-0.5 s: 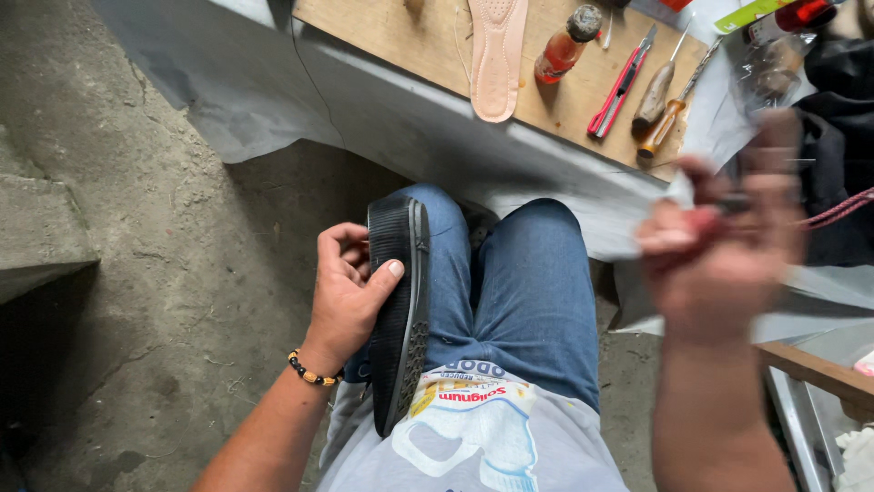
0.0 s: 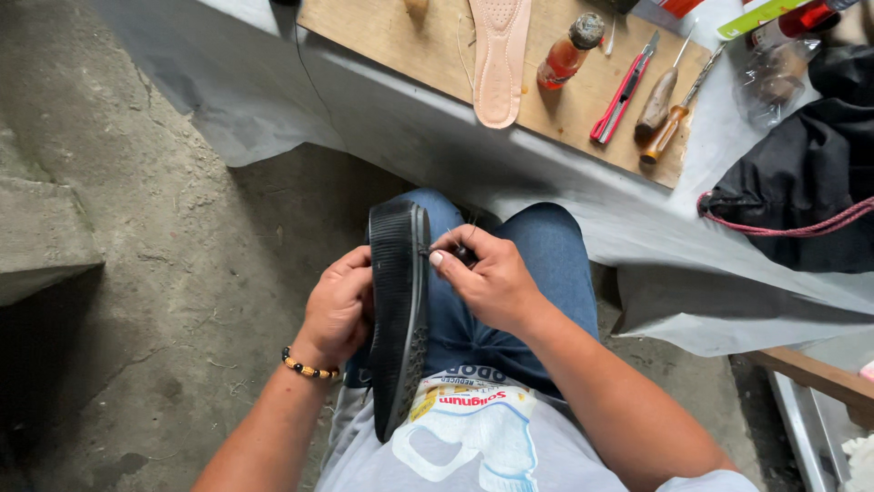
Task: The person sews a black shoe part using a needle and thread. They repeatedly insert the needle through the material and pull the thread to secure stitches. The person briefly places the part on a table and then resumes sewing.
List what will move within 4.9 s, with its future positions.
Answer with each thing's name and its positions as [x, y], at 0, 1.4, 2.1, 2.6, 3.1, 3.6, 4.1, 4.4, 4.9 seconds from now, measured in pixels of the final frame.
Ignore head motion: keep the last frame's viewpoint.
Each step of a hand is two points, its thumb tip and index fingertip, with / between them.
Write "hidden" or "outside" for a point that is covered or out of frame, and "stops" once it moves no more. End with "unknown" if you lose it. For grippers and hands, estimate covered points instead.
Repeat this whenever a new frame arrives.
sewing awl with red and black handle: [459, 253] [452, 272] [450, 268] [445, 263] [445, 262] [439, 259] stops
left hand: [382, 269]/[393, 257] [405, 284]/[404, 272] [411, 283]/[407, 274] [406, 280]/[401, 274] [389, 273]/[382, 249] [368, 273]/[377, 259] [328, 274]/[335, 274] [325, 255]/[336, 266] [391, 267]/[404, 257]
right hand: [438, 255]/[436, 251] [453, 285]/[453, 265] [445, 272]/[463, 271] [435, 267]/[445, 263] [435, 278]/[448, 265] [433, 272]/[439, 262] [439, 265]/[441, 251] [437, 265]/[440, 254] [431, 266]/[434, 254]

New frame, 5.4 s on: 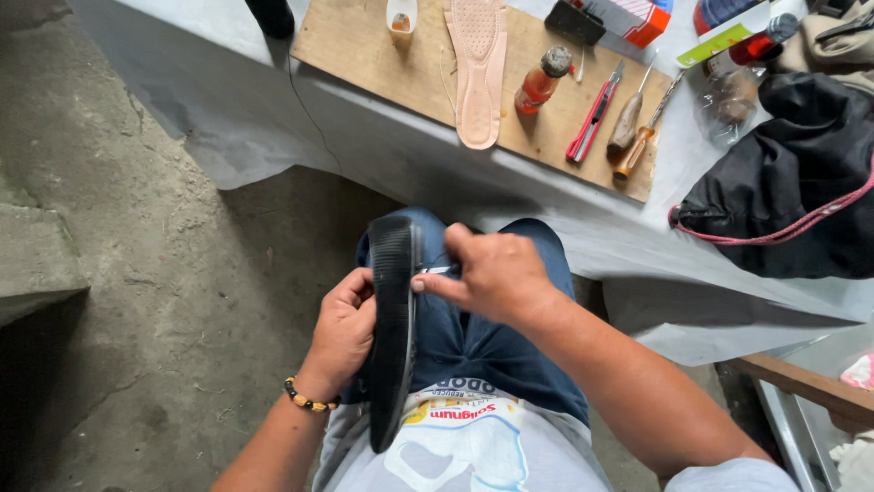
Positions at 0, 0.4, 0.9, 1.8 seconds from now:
sewing awl with red and black handle: [448, 271] [454, 280] [440, 287] [446, 273]
left hand: [392, 289]/[397, 286] [379, 277]/[382, 284] [326, 271]/[324, 258] [380, 285]/[355, 254]
right hand: [419, 282]/[459, 262] [458, 260]/[449, 258] [395, 317]/[421, 289] [446, 277]/[440, 266]

